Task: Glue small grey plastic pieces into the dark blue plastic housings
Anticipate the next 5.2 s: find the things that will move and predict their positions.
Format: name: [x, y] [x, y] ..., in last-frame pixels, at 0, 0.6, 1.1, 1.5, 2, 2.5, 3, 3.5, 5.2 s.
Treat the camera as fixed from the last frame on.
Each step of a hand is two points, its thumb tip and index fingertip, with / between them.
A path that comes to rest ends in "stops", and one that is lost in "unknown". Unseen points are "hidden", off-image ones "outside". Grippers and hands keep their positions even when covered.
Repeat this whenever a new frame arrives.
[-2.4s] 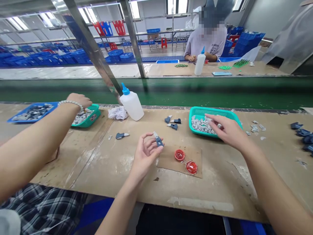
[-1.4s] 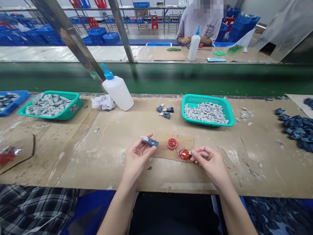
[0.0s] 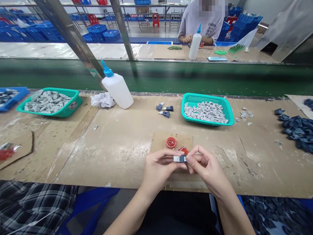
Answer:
dark blue housing with grey tip: [179, 159] [179, 150] [127, 137] [110, 127] [118, 120] [118, 120] hidden hidden hidden
dark blue housing with grey tip: [165, 114] [165, 114] [165, 114] [165, 114] [162, 116] [158, 118] [150, 137] [183, 156] hidden
small grey plastic piece: [185, 159] [184, 151] hidden hidden hidden hidden hidden hidden hidden
small grey plastic piece: hidden hidden hidden hidden [201, 151] [188, 153] [189, 152] [191, 159] hidden
left hand: [186, 165]/[182, 157] [188, 157]/[183, 148] [131, 136]/[128, 130] [114, 136]/[114, 121] [175, 111]/[164, 111] [158, 119]/[157, 113] [151, 141]/[151, 134] [186, 161]/[182, 151] [121, 129]/[124, 116]
right hand: [186, 155]/[190, 160] [186, 150]/[183, 152] [207, 110]/[206, 109] [208, 107]/[208, 108] [200, 152]/[201, 152] [189, 152]/[190, 154] [191, 152]/[192, 154] [192, 160]/[194, 161] unknown

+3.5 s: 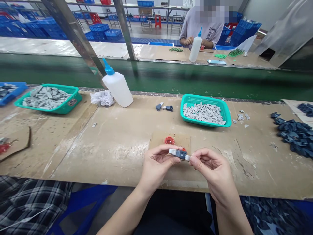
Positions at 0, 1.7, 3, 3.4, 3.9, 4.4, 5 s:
dark blue housing with grey tip: [159, 106] [159, 106] [159, 148] [165, 155] [168, 155] [180, 158] [184, 155]
small grey plastic piece: hidden hidden [183, 152] [184, 151] [188, 152] [186, 160] [188, 159]
left hand: [182, 160]/[179, 149] [119, 127]/[123, 114] [161, 152]/[158, 146] [168, 161]/[163, 151] [172, 161]/[165, 151] [184, 166]/[177, 154] [190, 167]/[187, 151]

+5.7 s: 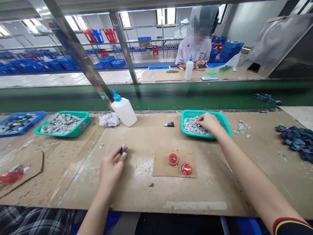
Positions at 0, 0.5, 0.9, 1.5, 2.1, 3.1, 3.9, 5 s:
dark blue housing with grey tip: [123, 149] [124, 141] [124, 135] hidden hidden hidden hidden hidden
dark blue housing with grey tip: [170, 124] [170, 124] [172, 123] [139, 156] [153, 163] [189, 176] [188, 183] [193, 178]
small grey plastic piece: hidden hidden [209, 154] [193, 168] [193, 168] [194, 179] hidden hidden
left hand: [127, 153]/[126, 145] [130, 134]/[133, 127] [178, 125]/[171, 125] [140, 158]/[133, 157] [150, 162]/[147, 157] [190, 179]/[186, 168] [189, 186]/[187, 174] [194, 181]/[195, 169]
right hand: [197, 123]/[197, 123] [200, 120]/[202, 124] [210, 152]/[208, 153] [195, 168]/[194, 169] [194, 168]/[194, 168] [195, 179]/[196, 179] [193, 188]/[190, 186] [196, 184]/[196, 179]

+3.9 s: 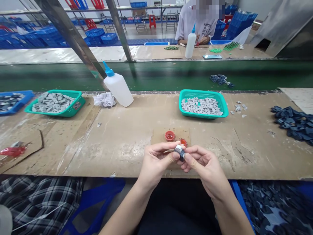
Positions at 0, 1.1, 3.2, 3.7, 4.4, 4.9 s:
dark blue housing with grey tip: [180, 152] [185, 150] [114, 126] [144, 115] [161, 103] [161, 103]
bunch of dark blue housings: [220, 80] [220, 80] [220, 80] [220, 80] [162, 74] [152, 92]
left hand: [180, 154]/[179, 144] [185, 149]/[187, 139] [117, 123]/[110, 118] [149, 111]/[151, 112] [161, 72]/[167, 77] [156, 82]/[157, 88]
right hand: [184, 155]/[181, 154] [187, 152]/[187, 149] [230, 110]/[228, 109] [178, 84]/[179, 78] [168, 90]/[163, 78] [158, 93]/[157, 90]

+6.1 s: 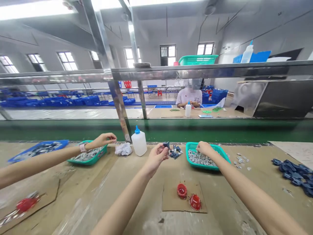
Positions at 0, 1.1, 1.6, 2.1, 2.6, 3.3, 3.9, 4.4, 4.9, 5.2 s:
dark blue housing with grey tip: [166, 146] [175, 212] [173, 191] [163, 188] [167, 186] [190, 180] [196, 182] [195, 181] [165, 172] [133, 169]
small grey plastic piece: hidden [215, 202] [204, 180] [199, 179] [198, 181] [200, 184] [200, 190] hidden hidden hidden
left hand: [169, 146]/[170, 146] [171, 211]/[171, 205] [169, 192]/[169, 188] [160, 190]/[158, 186] [163, 187]/[163, 190] [191, 189]/[187, 183] [195, 193]/[196, 185] [198, 195]/[194, 179] [164, 179]/[162, 171] [134, 174]/[133, 166]
right hand: [194, 147]/[195, 146] [217, 197]/[215, 199] [205, 178]/[203, 180] [200, 178]/[201, 181] [199, 179]/[201, 183] [202, 181]/[204, 184] [199, 186]/[202, 190] [197, 188]/[202, 197] [247, 173]/[243, 184] [252, 174]/[247, 182]

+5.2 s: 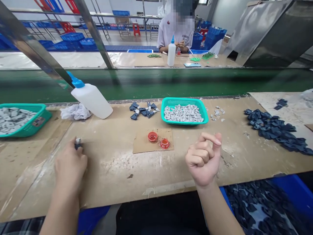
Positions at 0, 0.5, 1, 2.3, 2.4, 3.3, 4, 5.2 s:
dark blue housing with grey tip: [78, 143] [81, 152] [81, 152] hidden hidden hidden hidden hidden
left hand: [85, 147]/[82, 138] [190, 168]/[194, 161] [189, 162]/[197, 164] [192, 145]/[198, 144] [196, 138]/[200, 136] [198, 143]/[195, 140] [190, 154]/[193, 156] unknown
right hand: [223, 136]/[216, 147] [238, 145]/[213, 164] [247, 159]/[214, 176] [238, 133]/[210, 150] [244, 128]/[213, 145] [243, 165]/[199, 158] [253, 201]/[202, 180] [175, 114]/[175, 112]

